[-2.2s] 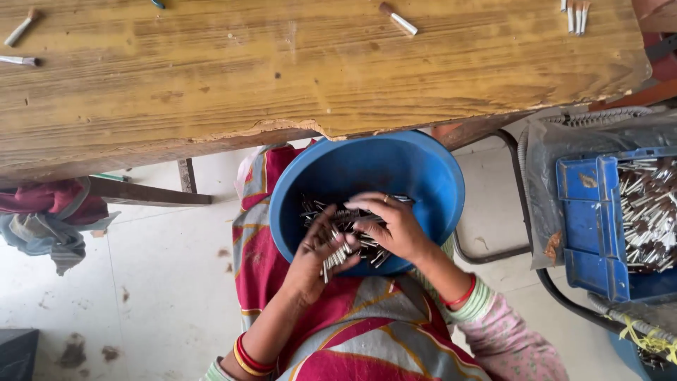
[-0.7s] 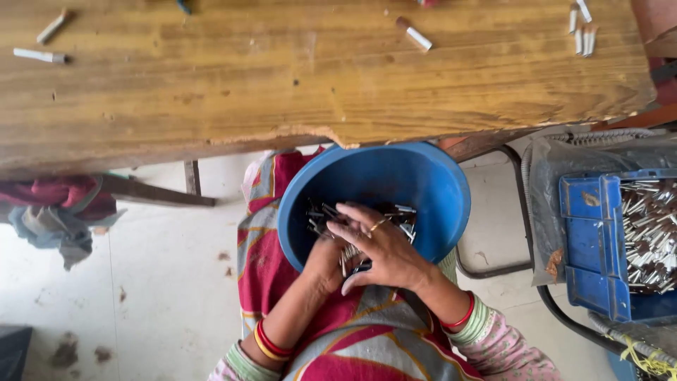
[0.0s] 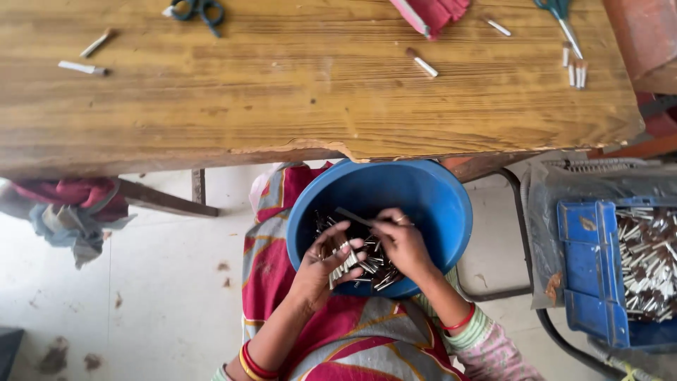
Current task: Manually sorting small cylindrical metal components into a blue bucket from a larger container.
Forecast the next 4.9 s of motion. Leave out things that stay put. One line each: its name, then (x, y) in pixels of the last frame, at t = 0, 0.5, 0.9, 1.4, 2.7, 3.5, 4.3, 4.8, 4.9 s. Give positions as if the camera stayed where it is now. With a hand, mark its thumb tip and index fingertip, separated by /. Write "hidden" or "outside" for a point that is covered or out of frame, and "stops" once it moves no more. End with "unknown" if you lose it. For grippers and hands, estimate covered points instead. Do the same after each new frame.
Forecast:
bunch of small metal-ferrule brush tips: (342, 261) (343, 241) (347, 242) (351, 242) (357, 241) (355, 263) (360, 247) (361, 247) (350, 238)
flat metal comb: (362, 220) (379, 220) (370, 232) (362, 246) (378, 216) hidden (371, 221) (370, 222) (370, 241)
left hand: (345, 247)/(344, 225) (354, 247)/(338, 202) (363, 251)/(347, 200) (370, 249)/(341, 192) (369, 245)/(358, 217) (356, 251)/(359, 234) (370, 254)/(349, 196) (376, 258)/(350, 195) (370, 246)/(342, 186)
right hand: (378, 232)/(371, 223) (377, 237)/(378, 227) (386, 235)/(364, 226) (386, 233)/(376, 233) (377, 226)/(362, 216) (352, 274)/(350, 238) (385, 226)/(378, 220) (391, 223)/(379, 218) (390, 230)/(387, 230)

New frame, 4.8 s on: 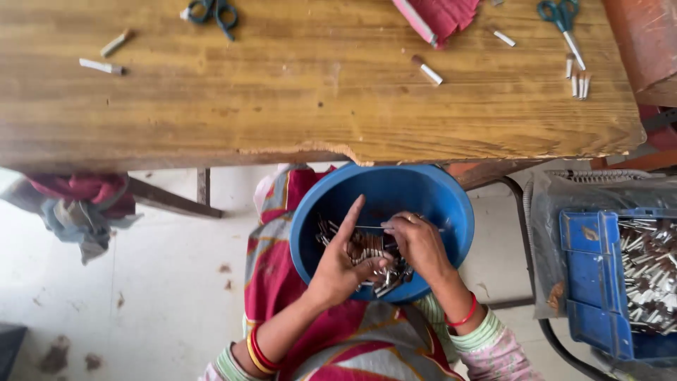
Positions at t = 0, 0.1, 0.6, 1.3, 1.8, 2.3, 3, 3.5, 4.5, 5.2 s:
bunch of small metal-ferrule brush tips: (367, 252) (357, 243) (366, 246) (368, 244) (356, 239) (354, 237) (365, 247) (377, 256) (343, 245) (371, 252)
flat metal comb: (379, 228) (380, 245) (378, 226) (386, 226) (382, 249) (380, 228) (387, 240) (386, 227) (383, 205) (382, 226)
left hand: (382, 264)/(358, 201) (376, 252)/(350, 192) (383, 258)/(352, 195) (384, 257)/(361, 198) (380, 248)/(348, 185) (375, 250)/(351, 187) (384, 256)/(354, 194) (374, 244)/(380, 236) (345, 231)/(344, 219) (386, 268)/(357, 199)
right hand: (397, 229)/(385, 224) (396, 237)/(393, 237) (393, 230)/(390, 227) (403, 223)/(393, 219) (404, 231)/(396, 233) (396, 224)/(395, 223) (399, 225)/(392, 222) (385, 269)/(363, 234) (390, 218)/(385, 201) (392, 227)/(383, 223)

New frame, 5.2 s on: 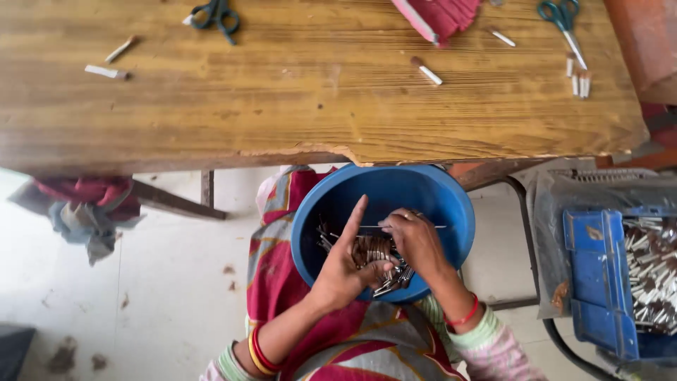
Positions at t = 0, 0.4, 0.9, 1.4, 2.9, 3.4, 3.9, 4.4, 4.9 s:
bunch of small metal-ferrule brush tips: (371, 252) (357, 237) (366, 242) (377, 252) (342, 251) (349, 239) (366, 245) stops
flat metal comb: (383, 226) (385, 247) (381, 226) (377, 228) hidden (381, 223) (377, 217) (380, 221) (392, 242)
left hand: (387, 268)/(357, 200) (379, 246)/(346, 187) (387, 254)/(356, 190) (398, 270)/(373, 205) (345, 230)/(343, 214) (358, 238)/(353, 200) (381, 259)/(354, 190) (384, 259)/(350, 192) (383, 248)/(360, 191)
right hand: (393, 228)/(384, 224) (394, 238)/(392, 236) (389, 229)/(386, 224) (392, 230)/(383, 224) (371, 246)/(365, 232) (394, 236)/(393, 226) (389, 220)/(384, 217) (399, 222)/(390, 217) (404, 230)/(399, 228)

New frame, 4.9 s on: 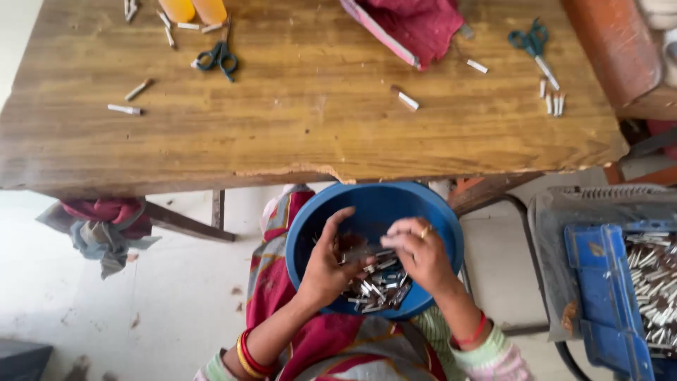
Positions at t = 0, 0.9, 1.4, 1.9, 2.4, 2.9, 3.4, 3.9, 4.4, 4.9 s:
bunch of small metal-ferrule brush tips: (354, 254) (525, 296) hidden hidden hidden hidden hidden hidden hidden hidden
flat metal comb: (383, 255) hidden hidden hidden hidden (394, 236) stops
bunch of small metal-ferrule brush tips: hidden hidden hidden hidden (359, 243) (352, 250) (358, 259) (355, 243) (358, 255) (353, 248)
left hand: (373, 260)/(350, 206) (547, 296)/(545, 283) unknown
right hand: (394, 242)/(388, 240) (467, 223)/(457, 205) unknown

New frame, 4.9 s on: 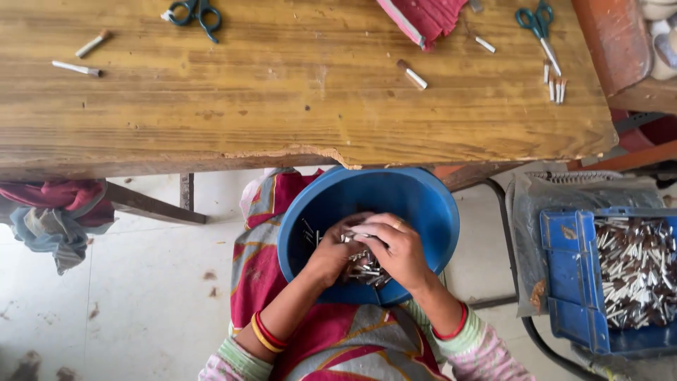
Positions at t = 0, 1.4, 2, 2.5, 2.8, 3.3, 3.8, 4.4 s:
bunch of small metal-ferrule brush tips: (352, 240) (345, 239) (354, 255) (334, 244) (337, 232) (336, 233) (350, 240) (331, 253)
single small brush tip: hidden hidden hidden hidden hidden (355, 226) (373, 228) (482, 263)
left hand: (367, 245)/(365, 211) (336, 212)/(343, 207) (368, 253)/(370, 233) (330, 228)/(327, 215) (346, 229)/(340, 207) (348, 235)/(343, 210) (363, 247)/(362, 216) (333, 235)/(337, 217)
right hand: (362, 242)/(358, 225) (377, 255)/(372, 247) (357, 263)/(356, 223) (361, 262)/(360, 256) (369, 212)/(369, 203) (362, 229)/(361, 225) (372, 235)/(369, 225) (461, 261)/(466, 249)

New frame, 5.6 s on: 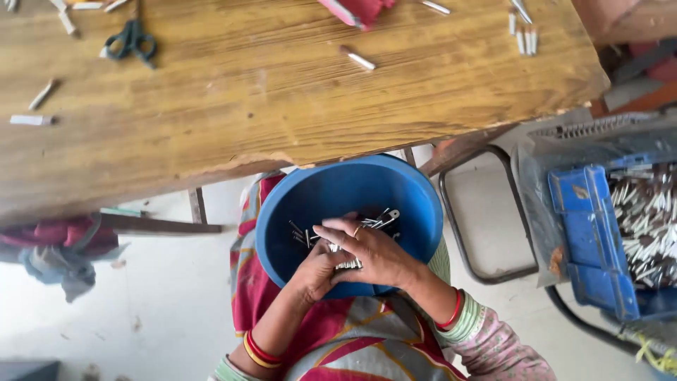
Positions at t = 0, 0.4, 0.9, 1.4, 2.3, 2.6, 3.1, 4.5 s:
bunch of small metal-ferrule brush tips: (344, 257) (347, 251) (367, 205) (353, 240) (337, 234) (346, 258) (360, 235) (320, 238)
left hand: (353, 248)/(354, 222) (347, 266)/(350, 235) (332, 253)/(343, 220) (338, 248)/(328, 204) (333, 220)/(341, 217) (355, 242)/(354, 217) (347, 259)/(345, 236) (318, 224)/(326, 219)
right hand: (333, 278)/(316, 227) (344, 243)/(355, 242) (381, 182)/(381, 201) (360, 215)/(359, 226) (336, 246)/(347, 235) (332, 276)/(322, 220) (359, 220)/(369, 229) (363, 237)/(363, 222)

